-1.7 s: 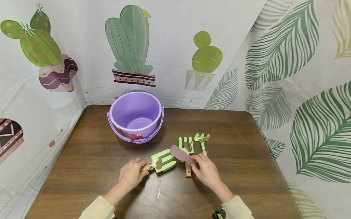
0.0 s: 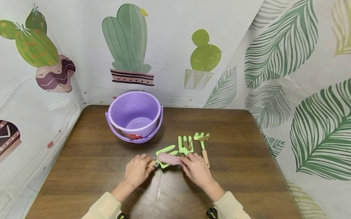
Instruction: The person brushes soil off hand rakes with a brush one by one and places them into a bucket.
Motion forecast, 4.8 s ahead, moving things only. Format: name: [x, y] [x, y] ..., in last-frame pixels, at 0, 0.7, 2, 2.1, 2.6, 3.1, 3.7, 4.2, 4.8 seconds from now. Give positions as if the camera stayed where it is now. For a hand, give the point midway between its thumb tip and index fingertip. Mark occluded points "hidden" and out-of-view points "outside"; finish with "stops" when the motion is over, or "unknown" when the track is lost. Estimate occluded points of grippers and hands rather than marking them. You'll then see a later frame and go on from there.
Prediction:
pink cleaning brush: [172, 159] [177, 159] [174, 161] [174, 161] [176, 162] [179, 163] [172, 161] [177, 160] [180, 160]
right hand: [182, 162] [188, 162] [185, 164] [185, 164] [187, 165] [190, 166] [184, 164] [188, 164] [190, 163]

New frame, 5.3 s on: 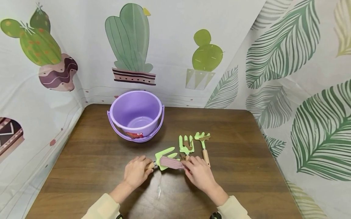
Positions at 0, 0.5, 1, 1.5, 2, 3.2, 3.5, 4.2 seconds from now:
pink cleaning brush: [173, 163] [184, 160] [187, 158] [185, 157] [176, 161] [189, 157] [193, 156] [202, 157]
green three-pronged hand fork: [158, 162] [154, 163] [153, 162] [154, 163] [156, 163] [153, 159] [151, 156] [143, 150]
left hand: [153, 168] [149, 168] [148, 168] [149, 169] [151, 168] [148, 165] [145, 162] [136, 156]
right hand: [185, 166] [195, 164] [198, 163] [196, 162] [188, 165] [200, 162] [204, 163] [213, 164]

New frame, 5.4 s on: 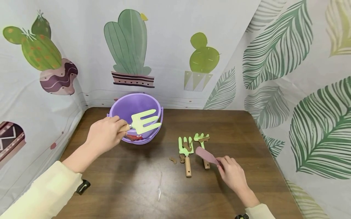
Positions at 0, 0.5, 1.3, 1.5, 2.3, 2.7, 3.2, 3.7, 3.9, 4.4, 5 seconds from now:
green three-pronged hand fork: [134, 125] [132, 116] [131, 108] [133, 108] [134, 114] [135, 116] [131, 125] [132, 127] [131, 127] [139, 121] [139, 121]
left hand: [126, 130] [125, 120] [125, 112] [127, 112] [129, 117] [131, 118] [128, 121] [130, 119] [131, 118] [144, 120] [168, 138]

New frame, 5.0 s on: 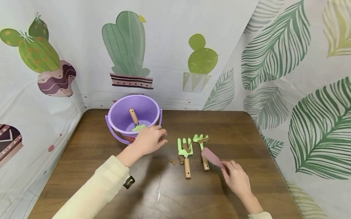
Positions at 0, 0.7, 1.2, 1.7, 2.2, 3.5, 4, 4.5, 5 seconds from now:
left hand: [167, 140] [181, 161] [188, 164] [191, 169] [191, 169] [183, 162] [180, 160] stops

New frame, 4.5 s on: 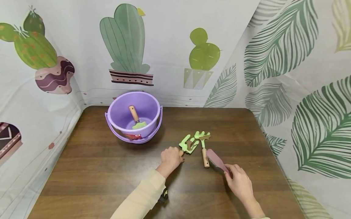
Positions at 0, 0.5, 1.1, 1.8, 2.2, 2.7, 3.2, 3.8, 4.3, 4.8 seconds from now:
pink cleaning brush: [217, 161] [218, 160] [217, 159] [215, 155] [209, 153] [201, 149] [191, 147] [181, 151] [176, 154] [176, 156]
green four-pronged hand rake: [183, 151] [184, 152] [181, 149] [171, 150] [167, 152] [161, 155] [159, 156] [162, 156] stops
left hand: [181, 158] [179, 158] [174, 157] [162, 157] [157, 159] [150, 162] [149, 164] [153, 164] stops
right hand: [227, 170] [227, 170] [226, 168] [225, 163] [219, 160] [211, 155] [202, 153] [192, 155] [187, 159] [187, 160]

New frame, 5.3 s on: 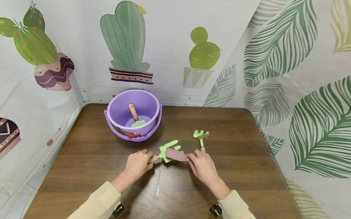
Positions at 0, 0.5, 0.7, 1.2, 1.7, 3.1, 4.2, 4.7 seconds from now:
pink cleaning brush: [178, 156] [183, 155] [180, 155] [175, 157] [178, 157] [175, 152] [185, 152] [178, 152]
right hand: [190, 160] [195, 159] [191, 159] [187, 161] [189, 161] [187, 156] [197, 156] [190, 156]

